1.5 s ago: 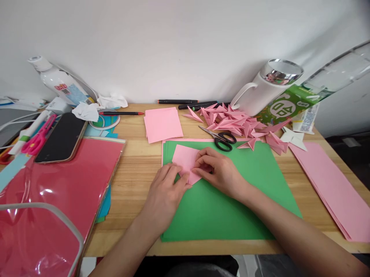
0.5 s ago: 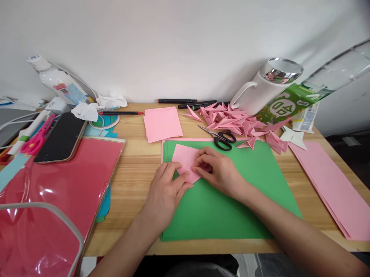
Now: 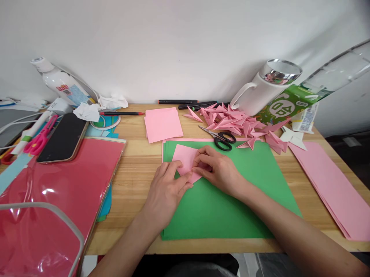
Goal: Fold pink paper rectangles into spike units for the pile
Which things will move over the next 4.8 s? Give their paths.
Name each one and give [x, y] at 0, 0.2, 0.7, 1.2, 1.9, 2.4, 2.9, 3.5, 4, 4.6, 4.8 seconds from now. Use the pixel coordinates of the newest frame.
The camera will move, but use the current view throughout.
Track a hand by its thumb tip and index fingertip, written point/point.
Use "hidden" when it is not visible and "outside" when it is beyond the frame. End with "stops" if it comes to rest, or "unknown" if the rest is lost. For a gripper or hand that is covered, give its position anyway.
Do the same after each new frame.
small folded pink paper: [188, 164] [189, 164] [190, 163] [193, 163] [199, 169] [193, 173] [191, 171] stops
left hand: [191, 182]/[193, 176] [190, 183]/[193, 178] [195, 180]/[192, 179] [193, 181]/[191, 180] [177, 184]/[184, 178] [181, 177]/[183, 173] [184, 179]/[190, 176] [190, 186]/[189, 180] [184, 178]/[190, 180] [188, 184]/[189, 181] [189, 185]/[190, 182]
right hand: [195, 168]/[196, 169] [195, 169]/[196, 172] [196, 179]/[196, 182] [214, 171]/[213, 175] [221, 161]/[205, 169] [206, 193]/[205, 192] [199, 180]/[202, 182] [198, 175]/[205, 181] [198, 175]/[203, 179] stops

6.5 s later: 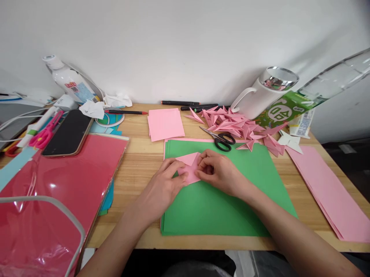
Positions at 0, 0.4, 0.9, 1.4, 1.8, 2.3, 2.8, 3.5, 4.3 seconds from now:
small folded pink paper: [190, 168] [190, 168] [191, 168] [189, 168] [191, 165] [193, 168] [195, 168] [194, 177] [185, 169]
left hand: [188, 182]/[193, 181] [185, 178]/[191, 182] [188, 184]/[192, 182] [189, 184]/[193, 184] [189, 184]/[192, 185] [189, 184]/[193, 183] [192, 180]/[192, 183] [174, 185]/[178, 181] [178, 174]/[184, 176]
right hand: [198, 173]/[203, 178] [198, 173]/[203, 177] [198, 172]/[204, 177] [194, 184]/[193, 186] [193, 183]/[192, 185] [203, 178]/[206, 184] [209, 179]/[217, 185] [216, 156]/[205, 155] [198, 184]/[196, 186]

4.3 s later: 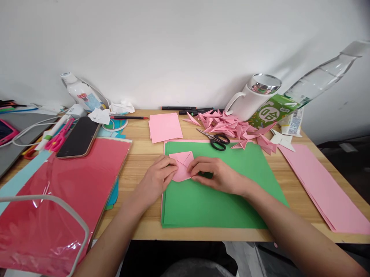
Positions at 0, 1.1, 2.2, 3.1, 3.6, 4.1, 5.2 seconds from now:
left hand: [177, 171]/[182, 173] [181, 173]/[186, 172] [181, 172]/[188, 170] [182, 175]/[188, 171] [184, 176]/[187, 172] [185, 176]/[186, 168] [180, 177]/[183, 176]
right hand: [194, 179]/[193, 182] [191, 173]/[186, 168] [192, 168]/[188, 171] [192, 172]/[181, 175] [191, 171]/[181, 174] [191, 171]/[181, 173] [192, 172]/[189, 174]

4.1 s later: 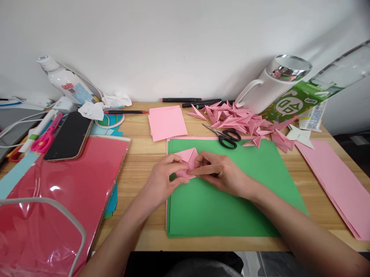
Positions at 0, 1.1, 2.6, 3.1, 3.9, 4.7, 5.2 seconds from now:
small folded pink paper: [188, 162] [189, 165] [193, 184] [187, 183] [192, 193] [196, 194] [195, 202]
left hand: [192, 180]/[193, 171] [186, 180]/[190, 179] [184, 215]/[189, 198] [191, 210]/[186, 199] [186, 213]/[191, 195] [182, 211]/[192, 201] [189, 215]/[195, 204]
right hand: [198, 173]/[186, 176] [199, 175]/[195, 176] [198, 173]/[193, 165] [197, 196]/[184, 190] [202, 181]/[191, 170] [200, 181]/[195, 179] [204, 196]/[196, 196]

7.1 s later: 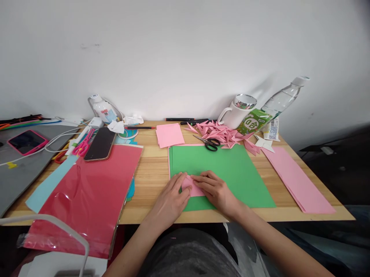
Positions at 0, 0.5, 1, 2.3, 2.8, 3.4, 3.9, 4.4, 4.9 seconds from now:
left hand: [188, 195]/[191, 188] [187, 195]/[191, 189] [187, 195]/[190, 189] [186, 192]/[190, 189] [187, 194]/[191, 186] [187, 193]/[193, 179] [191, 192]/[192, 182] [190, 196]/[192, 193] [189, 200]/[190, 193]
right hand: [199, 187]/[190, 185] [199, 188]/[191, 185] [199, 187]/[192, 185] [199, 187]/[193, 189] [199, 188]/[193, 188] [208, 188]/[193, 182] [212, 192]/[199, 184] [209, 205]/[192, 194] [208, 208]/[196, 198]

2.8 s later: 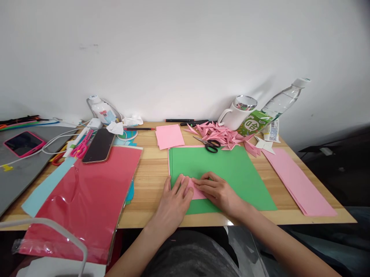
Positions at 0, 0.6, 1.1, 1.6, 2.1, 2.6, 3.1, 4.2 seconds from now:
small folded pink paper: [194, 189] [195, 190] [196, 189] [197, 187] [197, 187] [196, 186] [192, 181] [186, 177]
left hand: [188, 197]/[192, 189] [188, 196]/[193, 182] [192, 195]/[193, 184] [190, 199]/[193, 196] [189, 204]/[190, 195] [191, 205]/[192, 194] [184, 196]/[188, 188] [176, 190]/[183, 179]
right hand: [200, 191]/[194, 190] [209, 191]/[193, 185] [213, 194]/[199, 187] [210, 209]/[193, 198] [209, 212]/[197, 202] [206, 211]/[197, 202] [202, 200]/[195, 194] [193, 184]/[189, 185]

